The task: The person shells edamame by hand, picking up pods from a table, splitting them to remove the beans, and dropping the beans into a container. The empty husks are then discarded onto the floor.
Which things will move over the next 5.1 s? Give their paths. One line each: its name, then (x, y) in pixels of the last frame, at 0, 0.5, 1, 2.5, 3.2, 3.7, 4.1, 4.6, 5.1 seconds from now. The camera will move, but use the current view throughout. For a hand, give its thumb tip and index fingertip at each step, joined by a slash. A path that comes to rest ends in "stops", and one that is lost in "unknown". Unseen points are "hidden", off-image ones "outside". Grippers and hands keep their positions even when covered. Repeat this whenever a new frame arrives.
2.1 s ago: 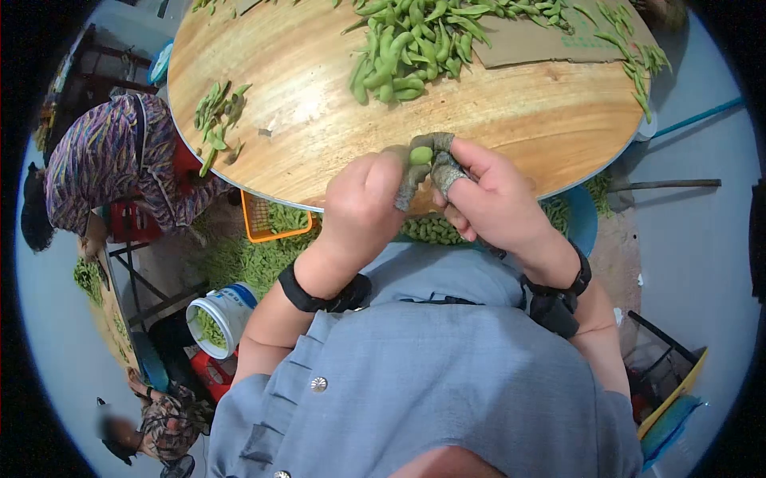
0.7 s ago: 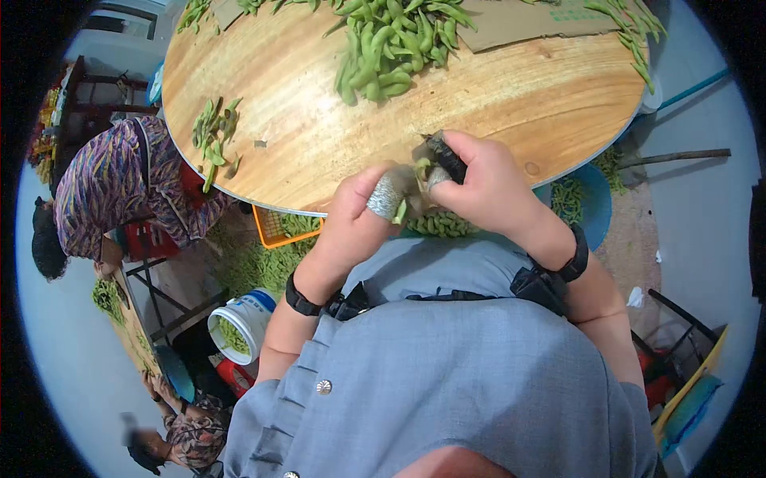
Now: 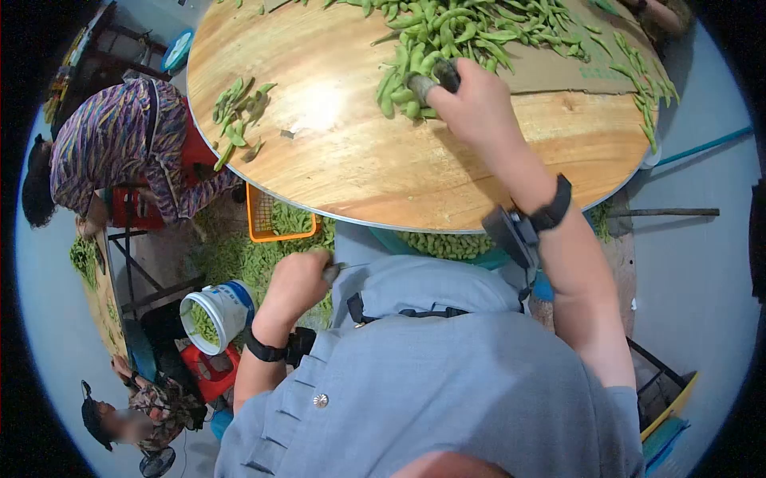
small black tape-wrapped knife: (446, 75) (448, 209) (462, 197) (487, 179) (497, 210) (492, 201) (487, 192) (446, 239) (474, 171)
long green edamame pod: hidden (422, 180) (427, 196) (434, 239) (437, 208) (423, 217) (410, 206) (412, 215) (413, 223)
left hand: (327, 271)/(325, 263) (414, 172)/(431, 172) (427, 203)/(439, 198) (444, 212)/(447, 222) (432, 198)/(438, 208) (427, 189)/(447, 219) (418, 194)/(432, 202) (417, 187)/(437, 206) (412, 198)/(435, 216)
right hand: (431, 89)/(447, 89) (439, 208)/(440, 195) (467, 214)/(442, 187) (465, 191)/(459, 186) (478, 223)/(476, 204) (461, 201)/(454, 206) (457, 208)/(452, 206) (447, 235)/(446, 217) (445, 182)/(432, 179)

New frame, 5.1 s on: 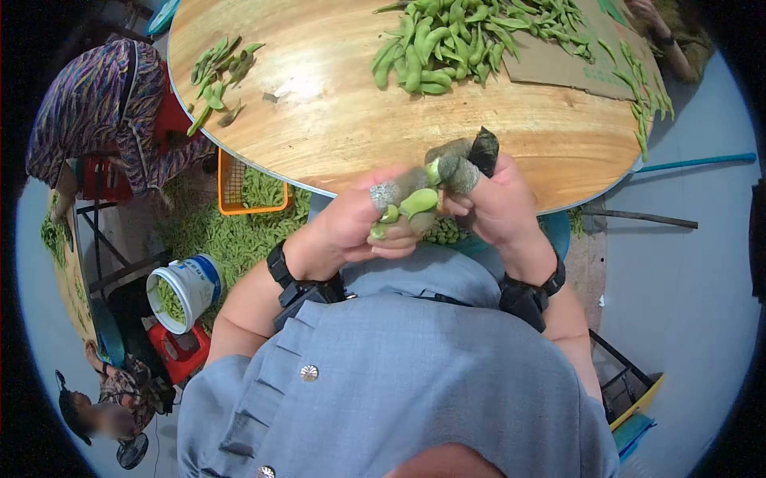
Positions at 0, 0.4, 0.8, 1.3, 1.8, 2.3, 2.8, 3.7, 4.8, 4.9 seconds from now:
small black tape-wrapped knife: (482, 155) (480, 207) (458, 216) (443, 134) (478, 130) (468, 158) (469, 179) (478, 210) (479, 154) (479, 148)
long green edamame pod: (410, 204) (408, 240) (407, 244) hidden hidden hidden hidden hidden hidden hidden
green edamame pod: hidden hidden hidden hidden (428, 131) (439, 141) (443, 165) (436, 160) (459, 187) (451, 177)
left hand: (412, 177)/(437, 199) (416, 213)/(415, 240) (419, 214)/(421, 246) (280, 259)/(266, 259) (394, 138)/(398, 120) (428, 165)/(440, 165) (435, 185)/(434, 175) (425, 179)/(438, 175) (437, 215)/(441, 201) (432, 202)/(433, 188)
right hand: (451, 163)/(435, 159) (450, 225)/(439, 202) (445, 238)/(431, 209) (430, 158)/(429, 136) (453, 141)/(457, 128) (473, 183)/(448, 153) (477, 190)/(443, 159) (479, 216)/(467, 188) (460, 150)/(451, 169) (460, 154)/(450, 170)

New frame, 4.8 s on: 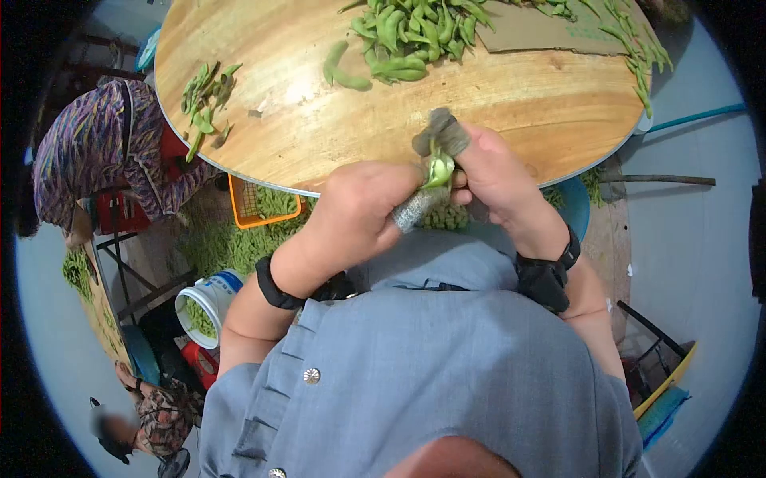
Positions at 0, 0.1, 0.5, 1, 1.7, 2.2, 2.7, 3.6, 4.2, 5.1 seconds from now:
small black tape-wrapped knife: (453, 133) (451, 126) (457, 130) (437, 168) (439, 214) (492, 205) (640, 188) (466, 153) (453, 144) (490, 153)
green edamame pod: (437, 170) (427, 161) (412, 143) (333, 152) hidden hidden hidden hidden hidden hidden
green edamame pod: hidden hidden hidden hidden hidden hidden (414, 74) (437, 146) (427, 136) (441, 161)
left hand: (419, 202)/(420, 188) (412, 189)/(411, 175) (394, 152)/(404, 172) (321, 175)/(325, 155) (358, 105)/(365, 88) (385, 74)/(398, 58) (408, 94)/(415, 94) (419, 159)/(430, 148) (397, 160)/(410, 138) (421, 186)/(438, 176)
right hand: (431, 131)/(427, 153) (431, 135)/(427, 154) (429, 157)/(421, 148) (425, 186)/(425, 165) (442, 229)/(441, 215) (478, 223)/(469, 216) (629, 182)/(638, 171) (466, 171)/(439, 130) (452, 165)/(427, 137) (466, 177)/(472, 158)

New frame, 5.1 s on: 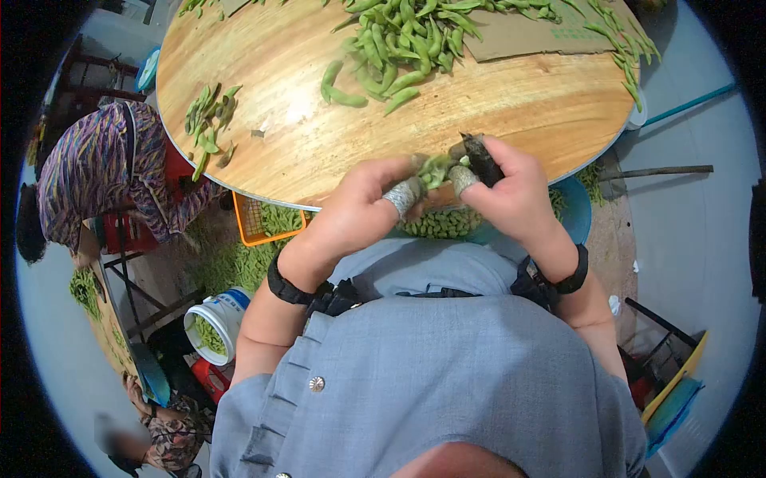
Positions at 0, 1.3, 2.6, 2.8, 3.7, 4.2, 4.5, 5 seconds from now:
small black tape-wrapped knife: (481, 160) (456, 116) (443, 167) (442, 163) (463, 165) (435, 162) (420, 97) (457, 142)
green edamame pod: (402, 98) (396, 98) (415, 163) (414, 154) (427, 173) (321, 272) hidden hidden
green edamame pod: (406, 81) (406, 81) (406, 81) (406, 81) (406, 81) (406, 81) (394, 100) (419, 122)
left hand: (418, 196)/(434, 185) (384, 106)/(388, 93) (404, 179)/(409, 169) (392, 180)/(400, 161) (412, 185)/(423, 181) (308, 273)/(324, 257) (351, 176)/(359, 153) (410, 152)/(422, 150)
right hand: (460, 184)/(465, 166) (440, 127)/(442, 116) (447, 186)/(416, 163) (445, 184)/(416, 152) (447, 182)/(441, 165) (430, 173)/(424, 153) (427, 108)/(426, 91) (457, 154)/(437, 137)

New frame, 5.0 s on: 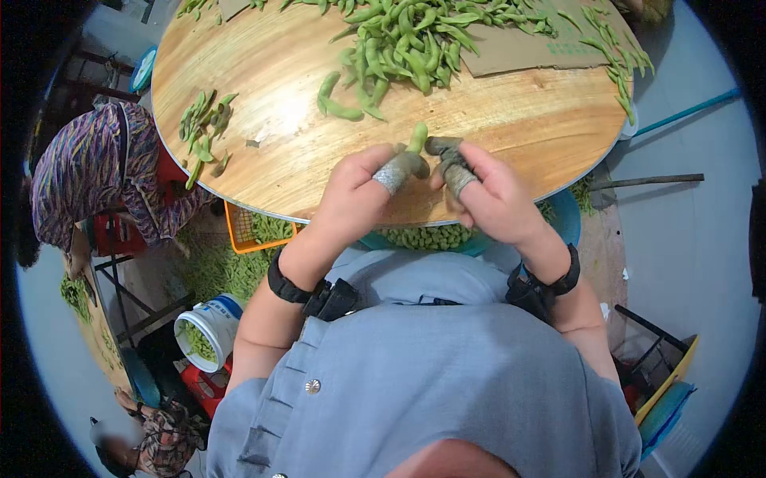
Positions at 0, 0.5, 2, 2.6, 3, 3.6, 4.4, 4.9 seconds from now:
small black tape-wrapped knife: (454, 161) (437, 172) (446, 209) (402, 109) (442, 148) (427, 154) (428, 205) (425, 191)
green edamame pod: (416, 140) (418, 167) (375, 228) hidden hidden hidden hidden hidden
green edamame pod: hidden hidden hidden (384, 106) (393, 135) (381, 141) (400, 201) (398, 182)
left hand: (407, 170)/(419, 168) (409, 192)/(408, 183) (350, 246)/(376, 232) (343, 228)/(349, 213) (385, 179)/(390, 167) (367, 167)/(380, 156) (389, 216)/(396, 208) (379, 194)/(379, 172)
right hand: (454, 173)/(434, 155) (439, 183)/(416, 168) (441, 220)/(446, 198) (389, 125)/(407, 111) (416, 164)/(415, 155) (424, 169)/(405, 151) (425, 214)/(396, 197) (421, 208)/(400, 186)

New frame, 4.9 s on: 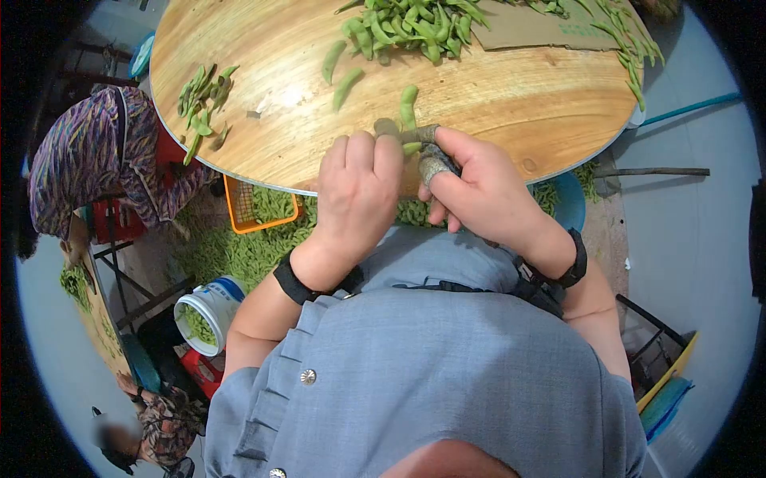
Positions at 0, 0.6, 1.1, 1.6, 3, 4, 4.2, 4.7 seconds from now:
small black tape-wrapped knife: (437, 159) (458, 159) (423, 183) hidden (475, 106) (460, 153) (460, 163) (464, 143)
green edamame pod: (408, 149) (407, 162) (396, 200) (341, 202) hidden hidden hidden hidden
long green edamame pod: (408, 108) (408, 108) (408, 108) (408, 108) (424, 155) (420, 157) (421, 159) (392, 125)
left hand: (387, 162)/(387, 138) (392, 175)/(403, 164) (366, 238)/(390, 210) (340, 219)/(338, 199) (410, 127)/(433, 140) (421, 176)/(423, 156) (420, 174)/(431, 157) (430, 147)/(421, 123)
right hand: (433, 176)/(409, 153) (444, 171)/(425, 143) (421, 201)/(421, 177) (430, 401)/(399, 363) (447, 112)/(437, 113) (469, 173)/(431, 135) (469, 172)/(428, 145) (464, 165)/(434, 133)

